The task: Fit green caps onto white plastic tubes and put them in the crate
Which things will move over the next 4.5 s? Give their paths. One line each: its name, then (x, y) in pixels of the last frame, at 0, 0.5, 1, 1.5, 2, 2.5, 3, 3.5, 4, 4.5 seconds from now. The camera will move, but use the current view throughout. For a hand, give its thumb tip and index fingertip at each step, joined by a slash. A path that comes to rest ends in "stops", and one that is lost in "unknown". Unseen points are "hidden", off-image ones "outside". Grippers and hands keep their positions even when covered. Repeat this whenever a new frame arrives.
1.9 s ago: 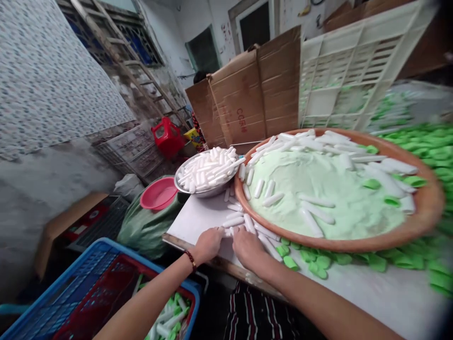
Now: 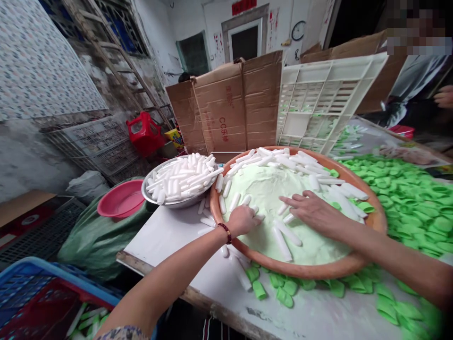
bunch of white plastic tubes: (255, 215) (253, 216) (250, 209) (260, 203) (263, 201) (267, 177) (275, 183) (265, 174) (262, 197) (266, 213)
left hand: (262, 220)/(253, 225) (259, 221)/(253, 223) (258, 217)/(253, 217) (262, 206)/(259, 205) (264, 205)/(261, 203) (272, 176)/(259, 179) (286, 172)/(263, 178) (273, 175)/(268, 174) (281, 190)/(276, 191) (275, 198)/(276, 200)
right hand: (296, 211)/(296, 219) (267, 207)/(273, 216) (285, 214)/(290, 218) (283, 207)/(288, 212) (277, 206)/(286, 212) (275, 179)/(281, 186) (280, 179)/(282, 187) (274, 176)/(273, 176) (272, 205)/(267, 199) (276, 199)/(265, 195)

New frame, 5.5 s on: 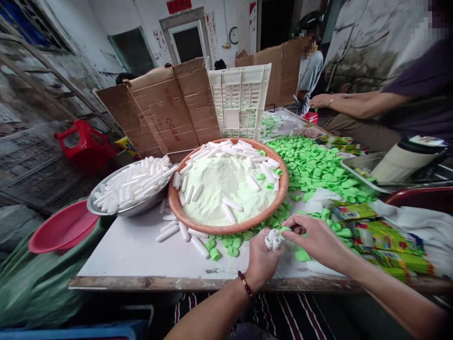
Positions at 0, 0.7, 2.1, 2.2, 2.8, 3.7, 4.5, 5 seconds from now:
bunch of white plastic tubes: (273, 241) (264, 249) (269, 260) (271, 263) (263, 254) (262, 258) (266, 255) (267, 257)
green plastic cap: (285, 230) hidden (273, 251) (272, 254) hidden hidden hidden hidden
left hand: (282, 250)/(278, 246) (268, 259)/(273, 252) (273, 271)/(283, 263) (273, 271)/(282, 266) (269, 253)/(272, 244) (277, 259)/(281, 264) (280, 257)/(283, 258) (280, 259)/(282, 262)
right hand: (284, 233)/(284, 234) (300, 195)/(299, 199) (277, 252)/(266, 249) (277, 253)/(265, 250) (300, 201)/(298, 204) (274, 245)/(271, 244) (296, 203)/(298, 209) (302, 220)/(304, 220)

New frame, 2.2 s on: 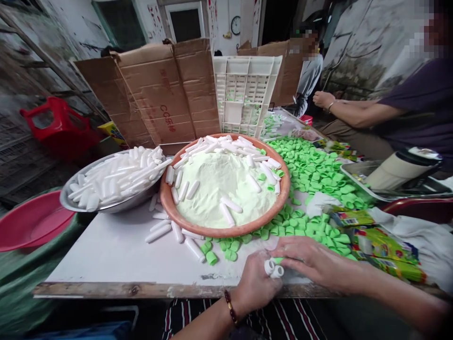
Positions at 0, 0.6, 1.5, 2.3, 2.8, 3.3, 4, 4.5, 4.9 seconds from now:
bunch of white plastic tubes: (273, 268) (265, 259) (265, 264) (269, 260) (269, 262) stops
green plastic cap: hidden hidden hidden hidden hidden hidden (303, 205) (297, 235) (276, 262)
left hand: (276, 277)/(285, 272) (272, 258)/(275, 249) (282, 265)/(285, 271) (284, 263)/(287, 264) (283, 265)/(285, 268) (282, 268)/(285, 270) (282, 267)/(285, 267) (283, 269)/(285, 270) (287, 273)/(290, 272)
right hand: (284, 261)/(269, 256) (302, 204)/(299, 206) (280, 251)/(274, 249) (298, 206)/(299, 211) (304, 224)/(304, 223) (296, 208)/(300, 210) (306, 196)/(303, 203) (297, 234)/(296, 233) (287, 266)/(281, 261)

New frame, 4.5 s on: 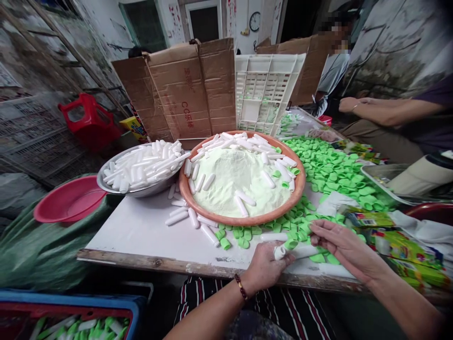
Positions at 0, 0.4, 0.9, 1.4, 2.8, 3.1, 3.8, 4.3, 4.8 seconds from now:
bunch of white plastic tubes: (280, 251) (280, 252) (285, 260) (284, 257) (253, 262) (254, 264) (243, 248) (227, 239) (227, 241)
green plastic cap: (310, 228) (288, 248) (288, 253) (289, 257) (257, 262) (259, 263) (245, 246) (227, 238) (226, 239)
green plastic cap: hidden hidden hidden hidden hidden hidden (279, 237) (272, 241) (270, 243)
left hand: (294, 257)/(295, 259) (298, 261)/(301, 261) (294, 266)/(292, 267) (293, 263)/(293, 265) (244, 265)/(250, 262) (245, 267)/(250, 264) (250, 248)/(249, 250) (238, 239)/(239, 241) (238, 239)/(240, 240)
right hand: (310, 226)/(308, 226) (299, 252)/(294, 248) unknown

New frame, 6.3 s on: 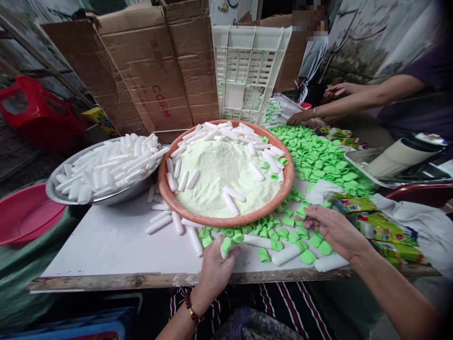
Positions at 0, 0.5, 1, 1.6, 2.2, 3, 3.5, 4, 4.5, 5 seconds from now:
bunch of white plastic tubes: (226, 247) (245, 255) (254, 258) (269, 247) (237, 250) (221, 259) outside outside hidden hidden
bunch of white plastic tubes: hidden hidden hidden hidden hidden (166, 228) (166, 228) (166, 224) (185, 188) (191, 189)
green plastic cap: (226, 246) (246, 252) (257, 255) (273, 247) hidden hidden hidden hidden hidden hidden
green plastic cap: (302, 213) (263, 247) (264, 246) hidden hidden hidden hidden hidden hidden hidden
left hand: (236, 247)/(236, 250) (257, 258)/(259, 257) (254, 261)/(255, 259) (261, 247)/(265, 244) (259, 262)/(251, 247) (227, 267)/(223, 254) (92, 323)/(83, 312) (178, 231)/(177, 224) (192, 197)/(193, 187) (193, 195)/(190, 191)
right hand: (305, 210)/(304, 214) (264, 247)/(266, 251) (262, 245)/(270, 257) (280, 238)/(287, 250) (260, 261)/(258, 251) (265, 237)/(257, 228) (231, 219)/(230, 218) (197, 247)/(199, 248) (234, 194)/(239, 195) (237, 191)/(248, 196)

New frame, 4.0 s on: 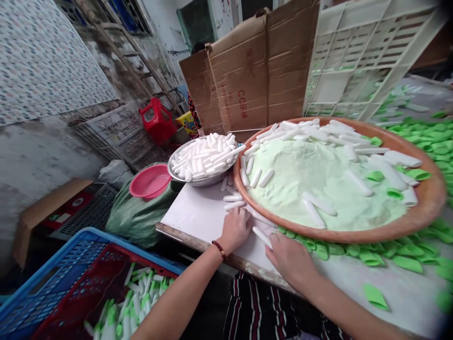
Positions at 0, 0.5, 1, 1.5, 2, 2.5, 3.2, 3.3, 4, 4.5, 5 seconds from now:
bunch of white plastic tubes: (242, 212) (269, 183) (269, 185) (279, 190) (289, 197) (288, 197) (278, 189) (278, 189) (294, 178) (300, 169) (316, 126)
left hand: (248, 221)/(247, 215) (272, 193)/(273, 184) (267, 192)/(263, 187) (272, 192)/(275, 197) (290, 209)/(277, 206) (287, 203)/(280, 203) (276, 196)/(270, 195) (277, 198)/(271, 197) (286, 184)/(282, 183) (298, 171)/(292, 174) (315, 133)/(309, 134)
right hand: (269, 243)/(270, 244) (324, 201)/(330, 204) (324, 198)/(340, 208) (313, 211)/(324, 213) (312, 201)/(322, 209) (314, 213)/(317, 217) (324, 201)/(326, 204) (326, 204)/(330, 208) (302, 185)/(306, 187) (304, 167)/(308, 171) (322, 130)/(319, 131)

